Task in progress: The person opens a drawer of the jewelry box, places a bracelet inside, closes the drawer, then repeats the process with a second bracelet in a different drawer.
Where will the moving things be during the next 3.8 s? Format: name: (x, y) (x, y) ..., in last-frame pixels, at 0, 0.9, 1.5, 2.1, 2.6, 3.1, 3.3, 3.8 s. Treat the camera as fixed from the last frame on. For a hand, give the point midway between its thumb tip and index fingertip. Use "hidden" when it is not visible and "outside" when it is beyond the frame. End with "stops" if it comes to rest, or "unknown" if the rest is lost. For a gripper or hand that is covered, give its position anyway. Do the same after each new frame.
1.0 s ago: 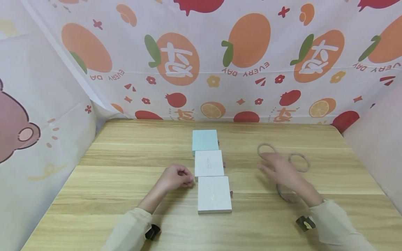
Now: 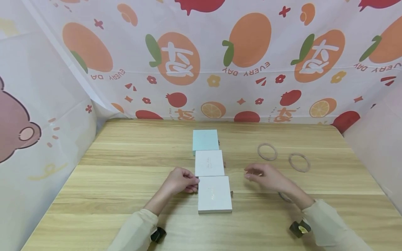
right hand: (235, 174) (226, 184) (224, 187) (222, 190) (223, 192) (224, 193) (225, 193) (230, 193)

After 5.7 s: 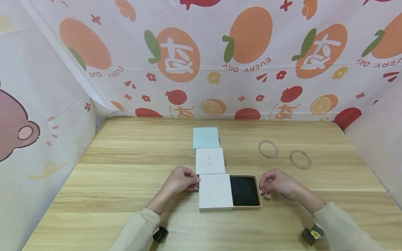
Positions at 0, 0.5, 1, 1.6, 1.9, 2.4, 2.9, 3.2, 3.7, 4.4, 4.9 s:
right hand: (252, 191) (255, 191) (255, 190) (257, 182) (264, 171) (278, 162) (284, 164) (286, 169) (285, 173) stops

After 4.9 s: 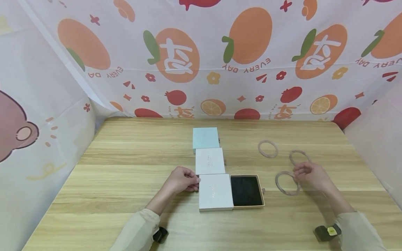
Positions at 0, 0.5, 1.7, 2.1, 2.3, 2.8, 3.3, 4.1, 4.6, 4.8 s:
gray bangle bracelet: (287, 183) (285, 180) (278, 173) (269, 176) (266, 178) (254, 184) (249, 189) (247, 190) (246, 191) (244, 191)
right hand: (286, 174) (285, 171) (279, 164) (269, 166) (265, 167) (254, 173) (248, 176) (244, 177) (245, 177) (247, 174)

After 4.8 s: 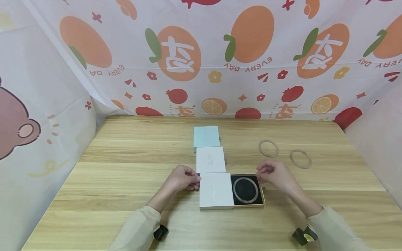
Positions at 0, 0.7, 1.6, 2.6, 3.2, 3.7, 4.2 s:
right hand: (248, 173) (257, 177) (253, 187) (252, 187) (250, 187) (249, 187) (244, 187)

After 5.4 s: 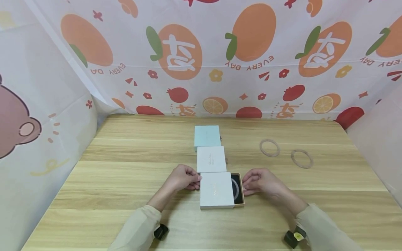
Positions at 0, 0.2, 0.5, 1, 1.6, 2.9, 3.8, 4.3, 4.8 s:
left hand: (190, 180) (190, 180) (190, 180) (190, 180) (190, 180) (184, 177) (183, 162) (186, 160) (186, 160)
right hand: (235, 186) (233, 187) (230, 187) (227, 187) (224, 187) (236, 180) (238, 181) unknown

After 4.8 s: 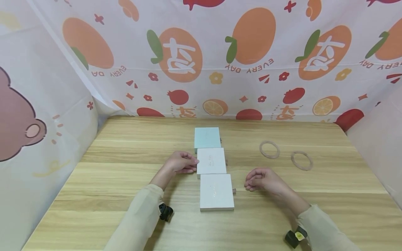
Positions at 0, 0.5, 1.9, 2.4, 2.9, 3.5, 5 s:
right hand: (238, 183) (237, 182) (225, 163) (219, 159) stops

